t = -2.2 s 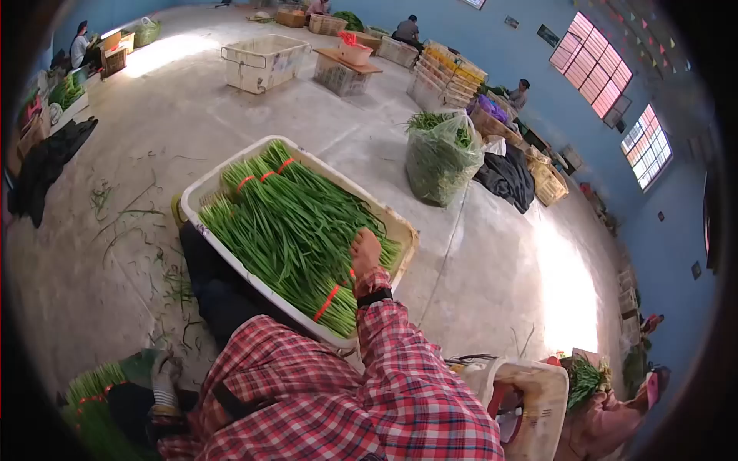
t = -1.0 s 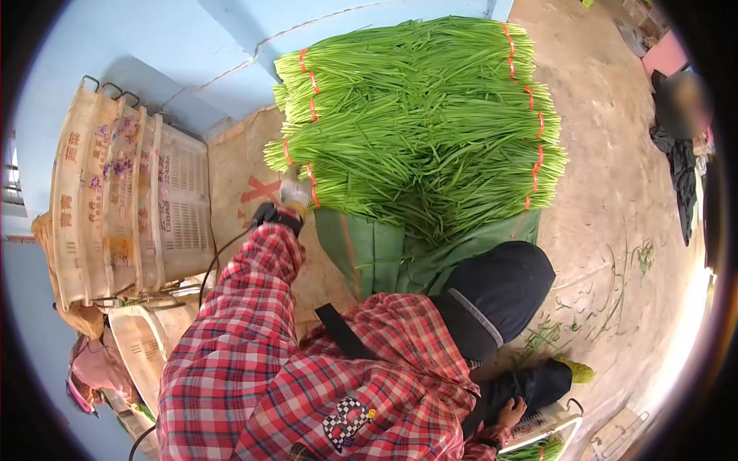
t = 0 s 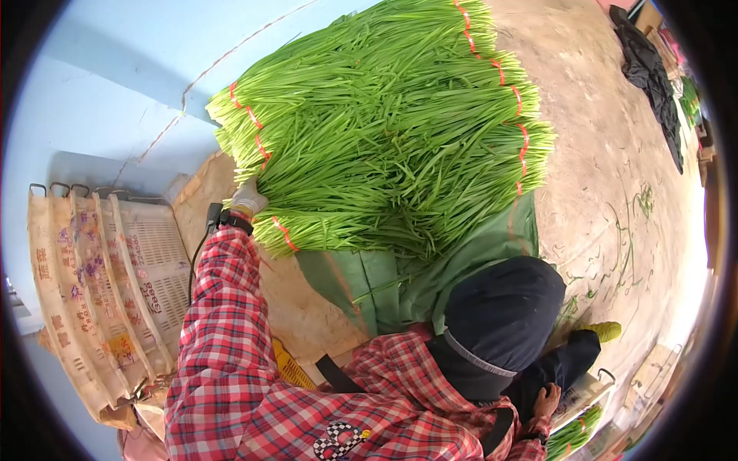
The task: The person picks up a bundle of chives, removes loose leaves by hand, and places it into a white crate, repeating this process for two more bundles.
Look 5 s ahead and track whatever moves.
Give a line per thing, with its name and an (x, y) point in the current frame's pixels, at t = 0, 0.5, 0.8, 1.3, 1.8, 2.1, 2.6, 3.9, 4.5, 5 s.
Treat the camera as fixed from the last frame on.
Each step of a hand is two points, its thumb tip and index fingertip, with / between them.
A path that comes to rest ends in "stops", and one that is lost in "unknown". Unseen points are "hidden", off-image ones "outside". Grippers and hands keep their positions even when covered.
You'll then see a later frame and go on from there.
bundle of green chives with red band: (321, 187) (324, 190) (318, 188) (387, 179) (514, 292) (528, 309) (556, 305) (555, 300) (575, 308) (550, 254)
left hand: (263, 199)/(256, 175) (264, 218)/(259, 179) (257, 230)/(263, 203) (300, 313)/(345, 253) (511, 376)/(544, 334) (531, 391)/(574, 349) (546, 375)/(556, 355) (528, 333)/(524, 286) (547, 357)/(555, 322) (541, 328)/(550, 298)
right hand: (544, 391)/(550, 385) (539, 392)/(546, 387) (540, 394)/(547, 389) (538, 396)/(545, 390) (544, 411)/(551, 405) (553, 443)/(557, 438) (509, 431)/(535, 430) (584, 431)/(600, 425) (556, 441)/(558, 440) (584, 446)/(582, 443)

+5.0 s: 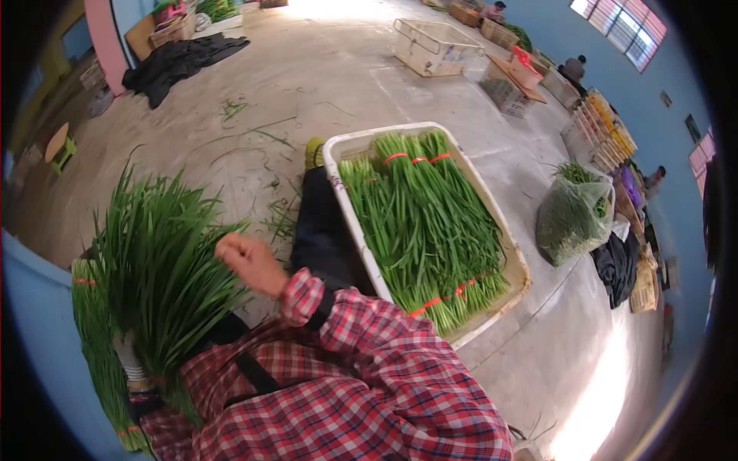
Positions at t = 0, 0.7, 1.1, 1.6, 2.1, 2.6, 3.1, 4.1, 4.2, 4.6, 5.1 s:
bundle of green chives with red band: (159, 286) (157, 290) (153, 294) (133, 298) (138, 292) (138, 305) (144, 301) (138, 299) (137, 300) (150, 298) (143, 298)
left hand: (130, 331)/(129, 320) (135, 345)/(130, 336) (127, 338)/(131, 331) (122, 338)/(127, 329) (121, 343)/(129, 330) (122, 340)/(126, 336) (123, 345)/(122, 336) (133, 346)/(127, 338) stops
right hand: (223, 252)/(222, 257) (230, 215)/(226, 214) (222, 219)/(211, 218) (236, 297)/(227, 298) (225, 338)/(214, 338) (198, 335)/(166, 322) (201, 343)/(170, 328) (147, 252)/(145, 238) (144, 255)/(143, 244) (171, 183)/(165, 173) (172, 260)/(166, 253)

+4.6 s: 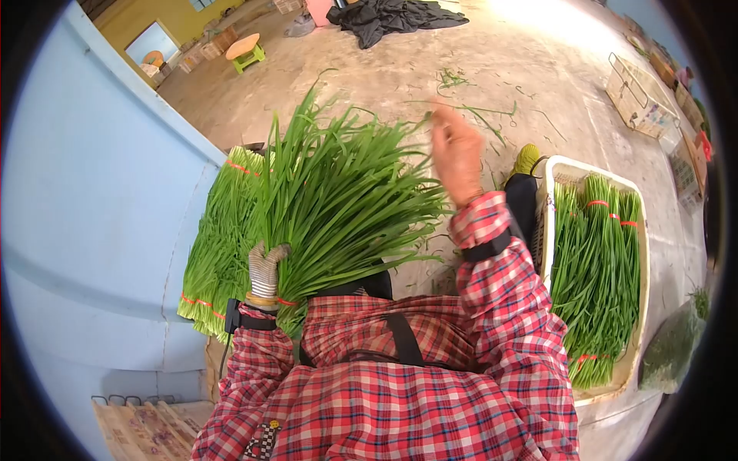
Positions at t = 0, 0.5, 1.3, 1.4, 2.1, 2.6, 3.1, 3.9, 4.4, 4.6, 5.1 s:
bundle of green chives with red band: (329, 217) (329, 215) (330, 215) (324, 215) (317, 213) (318, 214) (316, 215) (310, 191) (331, 213) stops
left hand: (282, 250)/(281, 241) (285, 247)/(283, 239) (278, 247)/(279, 241) (273, 245)/(276, 239) (281, 238)/(279, 234) (281, 230)/(286, 229) (284, 233)/(286, 230) (278, 228)/(274, 219) (327, 277)/(328, 246) (318, 278)/(312, 248) (314, 280)/(307, 252)
right hand: (432, 125)/(427, 112) (389, 196)/(386, 187) (470, 132)/(470, 113) (498, 133)/(508, 110) (342, 243)/(331, 230) (332, 252)/(338, 246) (341, 234)/(347, 237) (322, 271)/(314, 249) (388, 308)/(384, 299) (427, 304)/(422, 293) (435, 240)/(429, 240)

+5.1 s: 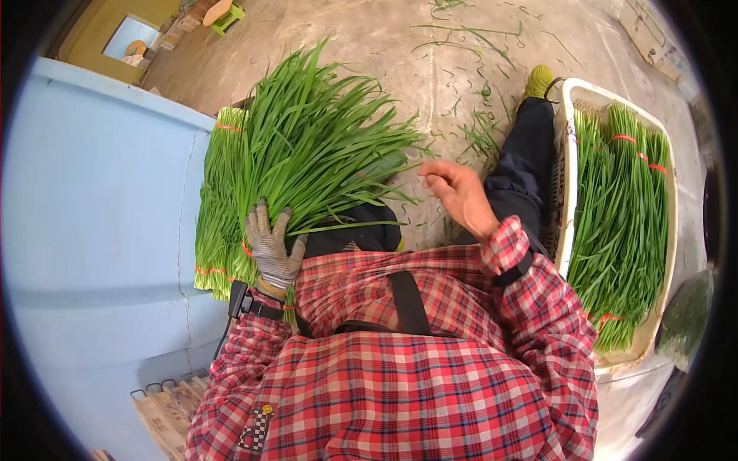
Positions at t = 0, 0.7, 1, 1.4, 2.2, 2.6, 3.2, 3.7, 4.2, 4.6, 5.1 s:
bundle of green chives with red band: (306, 164) (294, 166) (292, 170) (295, 167) (293, 169) (292, 167) (288, 170) (282, 164) (285, 167) (288, 174) (296, 168)
left hand: (301, 238)/(287, 210) (294, 242)/(276, 218) (295, 242)/(277, 218) (295, 241)/(279, 216) (295, 241)/(279, 216) (296, 242)/(280, 216) (291, 242)/(274, 216) (282, 240)/(267, 213) (287, 240)/(271, 214) (298, 254)/(293, 231) (306, 255)/(304, 232)
right hand: (433, 180)/(426, 179) (400, 173)/(399, 171) (420, 163)/(416, 157) (388, 160)/(381, 153) (392, 166)/(390, 163) (384, 154)/(383, 149) (443, 126)/(437, 137) (446, 194)/(436, 194) (396, 227)/(394, 226) (428, 176)/(423, 186) (367, 118)/(360, 114)

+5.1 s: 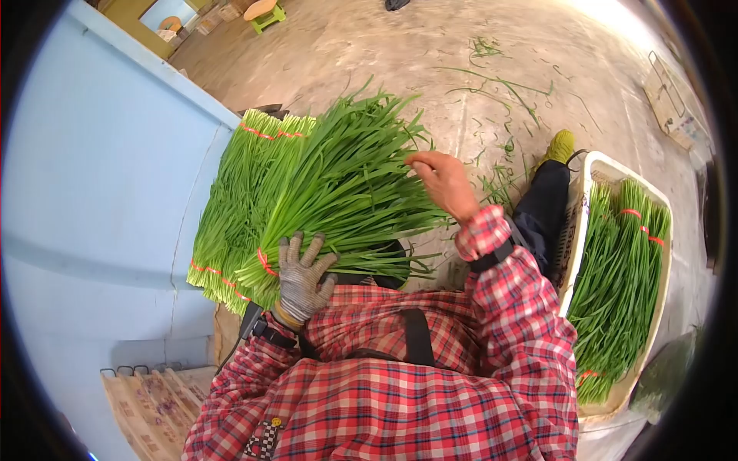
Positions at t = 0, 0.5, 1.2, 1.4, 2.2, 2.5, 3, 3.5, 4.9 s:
bundle of green chives with red band: (337, 194) (340, 190) (345, 192) (352, 193) (372, 202) (380, 197) (353, 193) (345, 197) (360, 209)
left hand: (330, 279)/(333, 257) (335, 279)/(337, 257) (336, 277)/(339, 256) (334, 278)/(336, 255) (323, 180)/(333, 168) (345, 188)/(331, 165) (309, 189)/(311, 173) (284, 199)/(289, 183) (308, 210)/(309, 193)
right hand: (418, 164)/(411, 158) (397, 174)/(390, 166) (438, 172)/(436, 162) (342, 204)/(339, 193) (352, 248)/(356, 221) (345, 257)/(343, 230) (339, 264)/(332, 229) (391, 234)/(381, 217) (499, 113)/(497, 96)

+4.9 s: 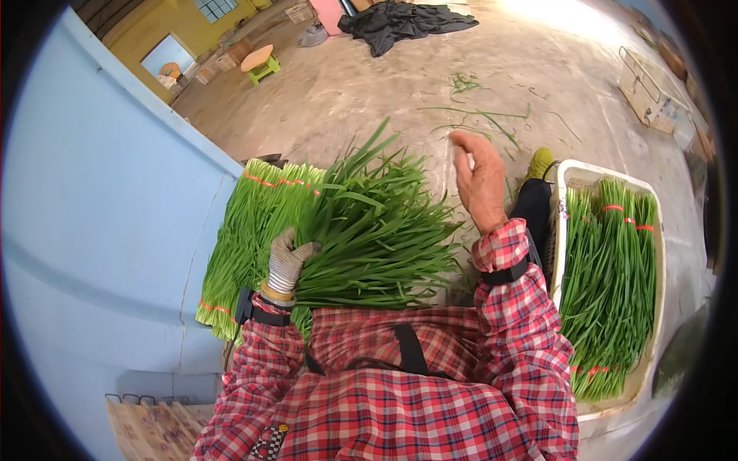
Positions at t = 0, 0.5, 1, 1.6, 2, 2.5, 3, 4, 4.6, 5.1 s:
left hand: (315, 246)/(315, 232) (325, 246)/(325, 231) (319, 248)/(320, 236) (309, 251)/(311, 243) (310, 250)/(312, 238) (314, 247)/(316, 237) (308, 252)/(310, 240) (306, 247)/(309, 236) (325, 236)/(325, 226) (330, 236)/(328, 226)
right hand: (459, 151)/(455, 138) (383, 191)/(386, 188) (416, 173)/(410, 153) (487, 123)/(489, 117) (392, 183)/(388, 177) (416, 157)/(416, 155) (406, 174)/(402, 173) (380, 186)/(382, 180) (426, 181)/(423, 166) (408, 188)/(402, 183)

